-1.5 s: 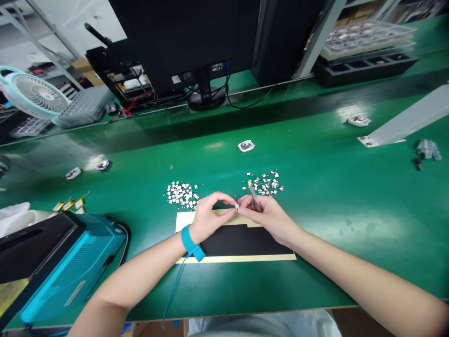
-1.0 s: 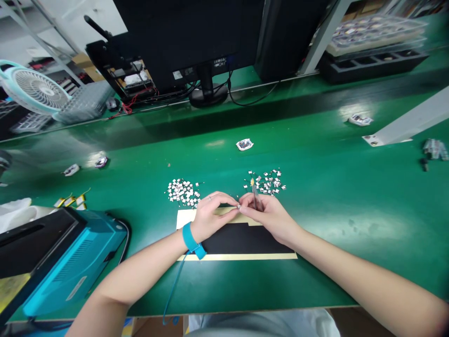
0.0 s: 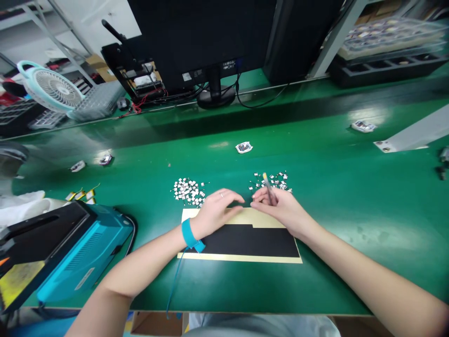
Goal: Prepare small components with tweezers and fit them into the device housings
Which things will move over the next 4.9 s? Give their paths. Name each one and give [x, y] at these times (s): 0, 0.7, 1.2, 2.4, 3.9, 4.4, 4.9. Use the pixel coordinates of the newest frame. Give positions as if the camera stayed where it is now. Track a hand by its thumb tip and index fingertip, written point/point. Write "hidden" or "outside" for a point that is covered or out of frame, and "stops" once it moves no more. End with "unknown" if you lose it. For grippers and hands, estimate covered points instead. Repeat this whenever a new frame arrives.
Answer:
metal tweezers with yellow end: [269, 190] [248, 239] [246, 238] [263, 193] [265, 195] [261, 195] [267, 197]
left hand: [241, 205]/[242, 202] [203, 184]/[210, 182] [210, 186]/[215, 182] [241, 202]/[243, 198] [245, 212]/[244, 201] [245, 214]/[246, 206] [210, 198]/[214, 194]
right hand: [252, 203]/[255, 198] [267, 234]/[254, 227] [265, 231]/[257, 233] [251, 208]/[257, 211] [248, 208]/[258, 210] [245, 210]/[248, 209] [258, 211]/[263, 209]

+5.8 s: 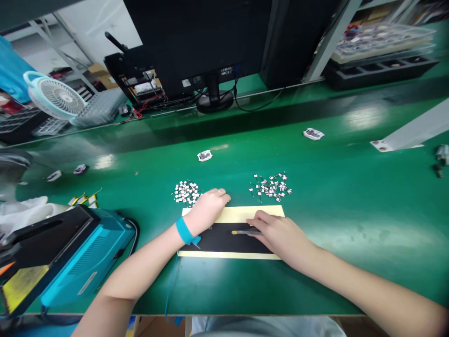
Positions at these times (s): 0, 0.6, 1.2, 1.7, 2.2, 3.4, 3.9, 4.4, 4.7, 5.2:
metal tweezers with yellow end: [247, 232] [244, 231] [255, 208] [259, 200] [258, 200] [261, 197] [274, 191] [249, 233] [247, 235] [246, 234]
left hand: [226, 201]/[227, 204] [237, 203]/[243, 205] [243, 206]/[246, 201] [241, 212]/[242, 208] [242, 212]/[242, 210] [245, 214]/[244, 210] [215, 195]/[219, 192] [202, 194]/[203, 198] [206, 195]/[212, 194] [204, 195]/[212, 193]
right hand: [257, 232]/[249, 224] [258, 228]/[253, 227] [253, 220]/[258, 222] [244, 213]/[249, 216] [244, 212]/[248, 214] [246, 214]/[250, 210] [261, 201]/[263, 202] [257, 234]/[253, 229] [260, 233]/[248, 220] [257, 235]/[249, 226]

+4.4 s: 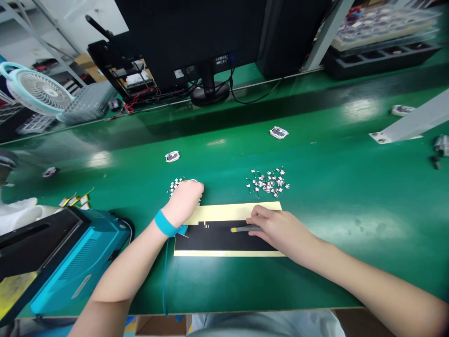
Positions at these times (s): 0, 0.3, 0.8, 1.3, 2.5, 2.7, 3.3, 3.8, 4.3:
metal tweezers with yellow end: [247, 229] [245, 232] [244, 231] [241, 231] [262, 197] [261, 197] [266, 201] [261, 202] [272, 187]
left hand: [198, 192]/[200, 196] [202, 193]/[208, 191] [200, 192]/[208, 190] [208, 191]/[214, 192] [240, 210]/[244, 205] [240, 210]/[244, 203] [239, 212]/[238, 193] [247, 220]/[253, 206] [149, 154]/[145, 143]
right hand: [254, 230]/[250, 225] [258, 230]/[245, 217] [255, 231]/[246, 223] [254, 231]/[244, 222] [243, 210]/[247, 213] [243, 210]/[246, 213] [247, 211]/[262, 210] [243, 213]/[245, 208] [259, 194]/[265, 194]

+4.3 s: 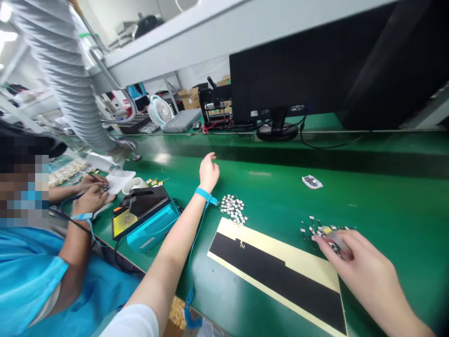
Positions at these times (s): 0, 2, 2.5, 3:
metal tweezers with yellow end: [338, 241] hidden [328, 267] hidden
white device housing with circuit board: hidden [309, 242] [313, 247] [322, 249]
left hand: [218, 166]/[218, 157] [310, 257]/[327, 225] [310, 261]/[336, 247] [320, 272]/[308, 263]

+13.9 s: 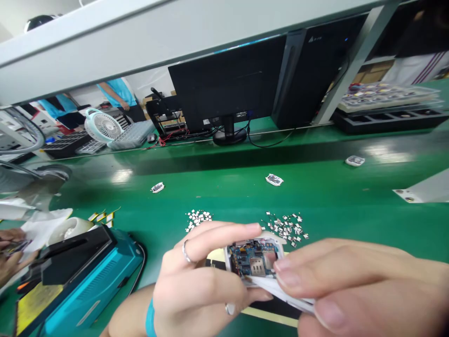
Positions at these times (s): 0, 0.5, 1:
white device housing with circuit board: [255, 261] [255, 260] [255, 274]
left hand: [262, 295]/[251, 303] [275, 312]/[251, 285] [284, 330]/[247, 284]

